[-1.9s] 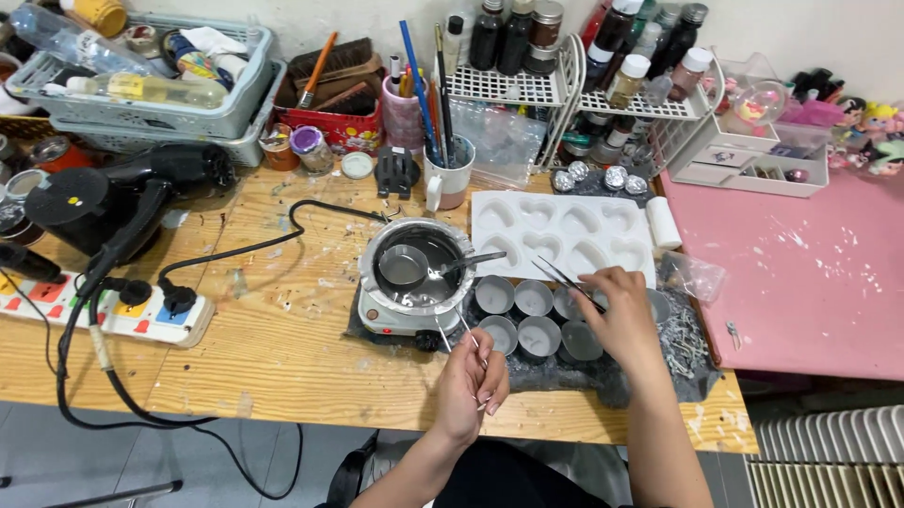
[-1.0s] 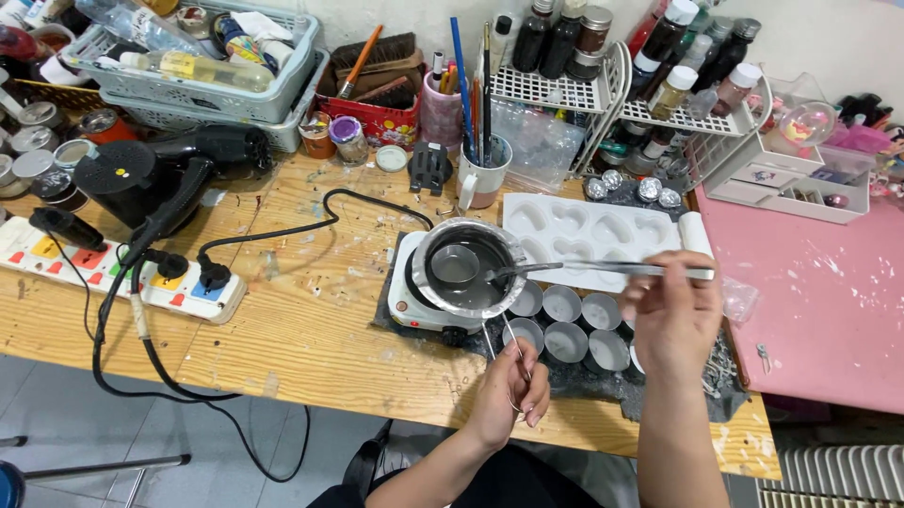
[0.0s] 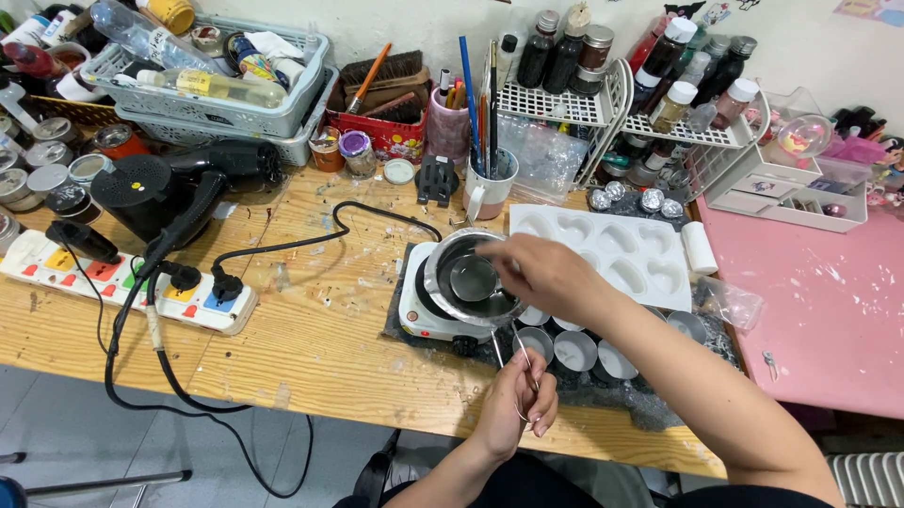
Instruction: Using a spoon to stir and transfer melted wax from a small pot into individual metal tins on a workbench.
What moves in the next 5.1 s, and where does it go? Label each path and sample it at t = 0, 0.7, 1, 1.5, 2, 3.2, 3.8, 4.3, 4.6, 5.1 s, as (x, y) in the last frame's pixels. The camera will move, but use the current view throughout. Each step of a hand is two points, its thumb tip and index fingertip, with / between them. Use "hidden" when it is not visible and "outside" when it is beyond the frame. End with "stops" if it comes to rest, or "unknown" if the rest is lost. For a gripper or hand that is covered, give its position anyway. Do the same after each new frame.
metal tweezers: (492, 257) (533, 322) (536, 322) (535, 324) (536, 324) (785, 339) (794, 388) (772, 354) (775, 352) (790, 348)
small round metal tin: (472, 278) (492, 289) (494, 292) (492, 294) (492, 296) (685, 317) (708, 372) stops
left hand: (514, 350)/(535, 378) (510, 348)/(537, 373) (511, 348)/(538, 373) (508, 350)/(539, 371) (511, 353)/(539, 373) (500, 346)/(517, 376) stops
right hand: (499, 274)/(482, 249) (543, 355)/(534, 350) (547, 365)/(539, 353) (549, 370)/(543, 356) (541, 353)/(541, 352) (781, 338)/(788, 330) (788, 389)/(795, 386) (761, 352)/(764, 349) (768, 347)/(776, 341) (792, 347)/(800, 345)

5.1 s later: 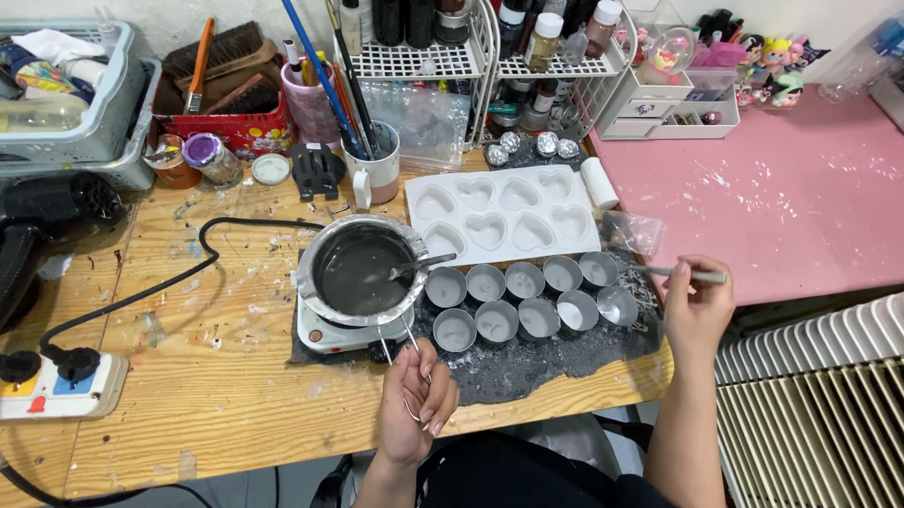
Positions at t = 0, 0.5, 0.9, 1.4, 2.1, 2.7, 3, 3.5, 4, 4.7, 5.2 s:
metal tweezers: (674, 272) (581, 301) (596, 280) (344, 249) (405, 229) (456, 312) (413, 337) stops
metal spoon: (424, 262) (424, 262) (424, 262) (424, 262) (424, 262) (424, 262) (424, 262) (396, 253) (394, 243) (391, 237) (390, 236)
small round metal tin: (538, 317) (538, 317) (535, 281) (364, 264) (326, 282) (326, 282) (326, 282) (326, 282) (350, 307) (351, 295) (363, 298)
right hand: (681, 265)/(688, 261) (588, 292)/(592, 281) (611, 263)/(613, 256) (438, 195)/(437, 184) (527, 216)/(529, 202) (482, 311)/(484, 297) (486, 296)/(488, 269) (417, 242)/(405, 240) (435, 214)/(420, 221) (427, 234)/(417, 230) (438, 204)/(424, 211)

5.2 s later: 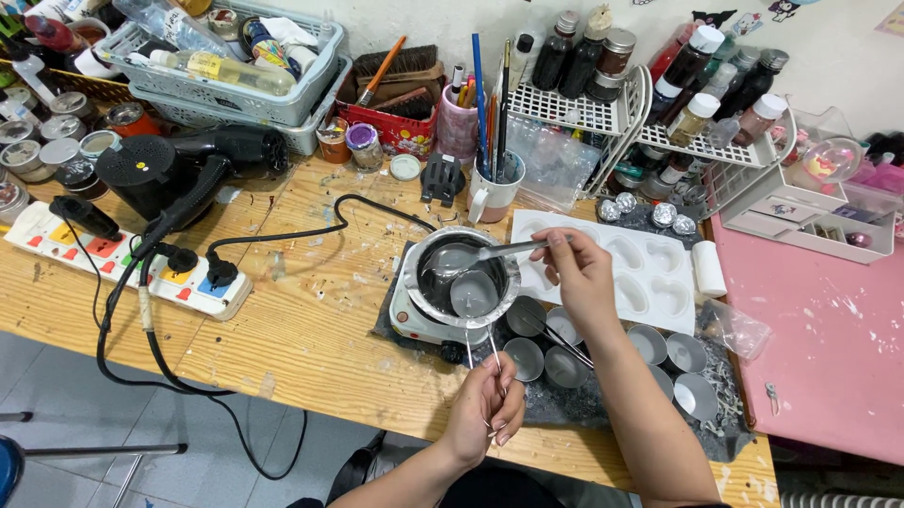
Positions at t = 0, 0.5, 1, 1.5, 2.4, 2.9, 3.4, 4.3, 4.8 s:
metal spoon: (501, 250) (505, 266) (483, 280) (502, 286) (502, 277) (483, 289) (493, 276) (485, 290) (502, 277)
small round metal tin: (473, 294) (469, 287) (454, 270) (476, 288) (482, 280) (456, 277) (466, 264) (459, 281) (476, 278)
right hand: (554, 235)/(537, 238) (551, 271)/(543, 272) (506, 303)/(499, 292) (520, 308)/(516, 297) (522, 301)/(519, 292) (512, 307)/(507, 300) (510, 305)/(502, 292) (511, 312)/(501, 299) (521, 306)/(516, 293)

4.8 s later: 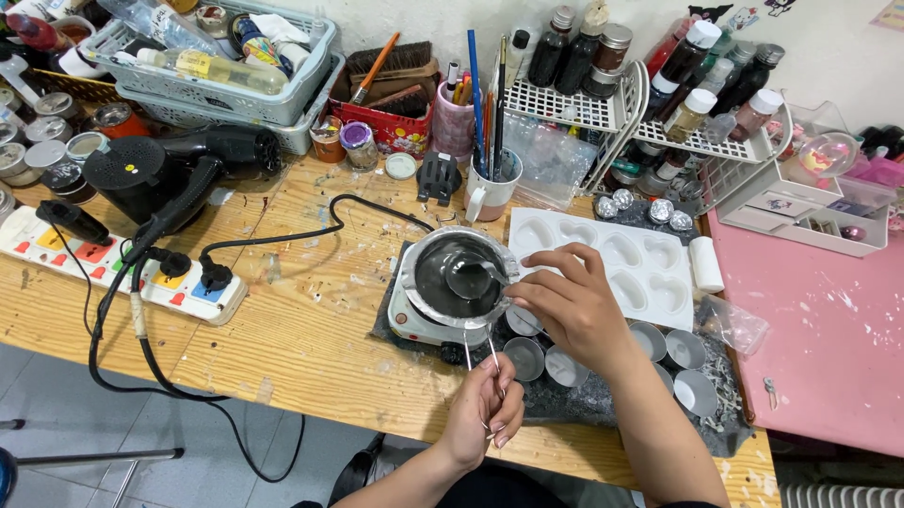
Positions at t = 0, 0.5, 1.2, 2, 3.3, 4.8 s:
metal spoon: (496, 275) (487, 294) (490, 298) (500, 281) (512, 260) (511, 265)
small round metal tin: (469, 278) (456, 287) (446, 292) (475, 287) (456, 294) (444, 289)
right hand: (516, 304)/(510, 292) (516, 310)/(509, 302) (511, 311)/(506, 304) (519, 306)/(518, 296) (567, 253)/(552, 258) (566, 266)/(550, 269)

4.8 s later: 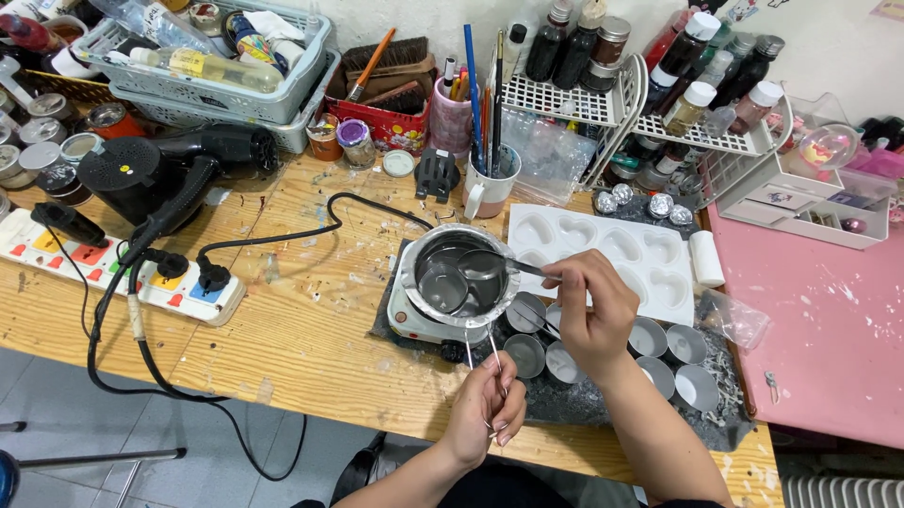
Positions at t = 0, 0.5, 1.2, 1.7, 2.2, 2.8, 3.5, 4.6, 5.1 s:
metal spoon: (511, 264) (504, 280) (498, 267) (511, 258) (509, 261) (484, 277) (504, 264) (500, 289) (482, 289)
small round metal tin: (444, 289) (463, 276) (462, 287) (459, 295) (448, 298) (459, 295) (454, 297) (465, 293) (451, 278)
right hand: (568, 265)/(551, 268) (522, 274)/(516, 273) (522, 280)/(515, 271) (569, 237)/(548, 245) (575, 249)/(550, 257) (511, 275)/(497, 276) (554, 244)/(532, 255) (544, 306)/(539, 301) (505, 307)/(498, 296)

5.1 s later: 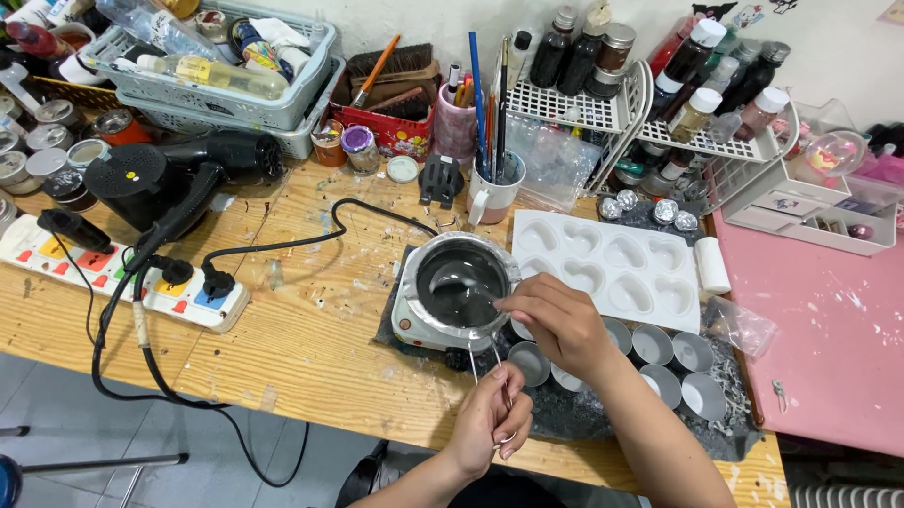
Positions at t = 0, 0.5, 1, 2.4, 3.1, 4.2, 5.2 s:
metal spoon: (486, 295) (503, 278) (508, 288) (504, 290) (497, 305) (483, 294) (508, 277)
small round metal tin: (455, 284) (474, 286) (472, 303) (481, 300) (471, 300) (460, 285) (468, 302)
right hand: (509, 312)/(502, 301) (518, 302)/(518, 292) (528, 306)/(527, 297) (519, 311)/(523, 304) (507, 337)/(505, 325) (498, 312)/(495, 298) (552, 268)/(538, 273)

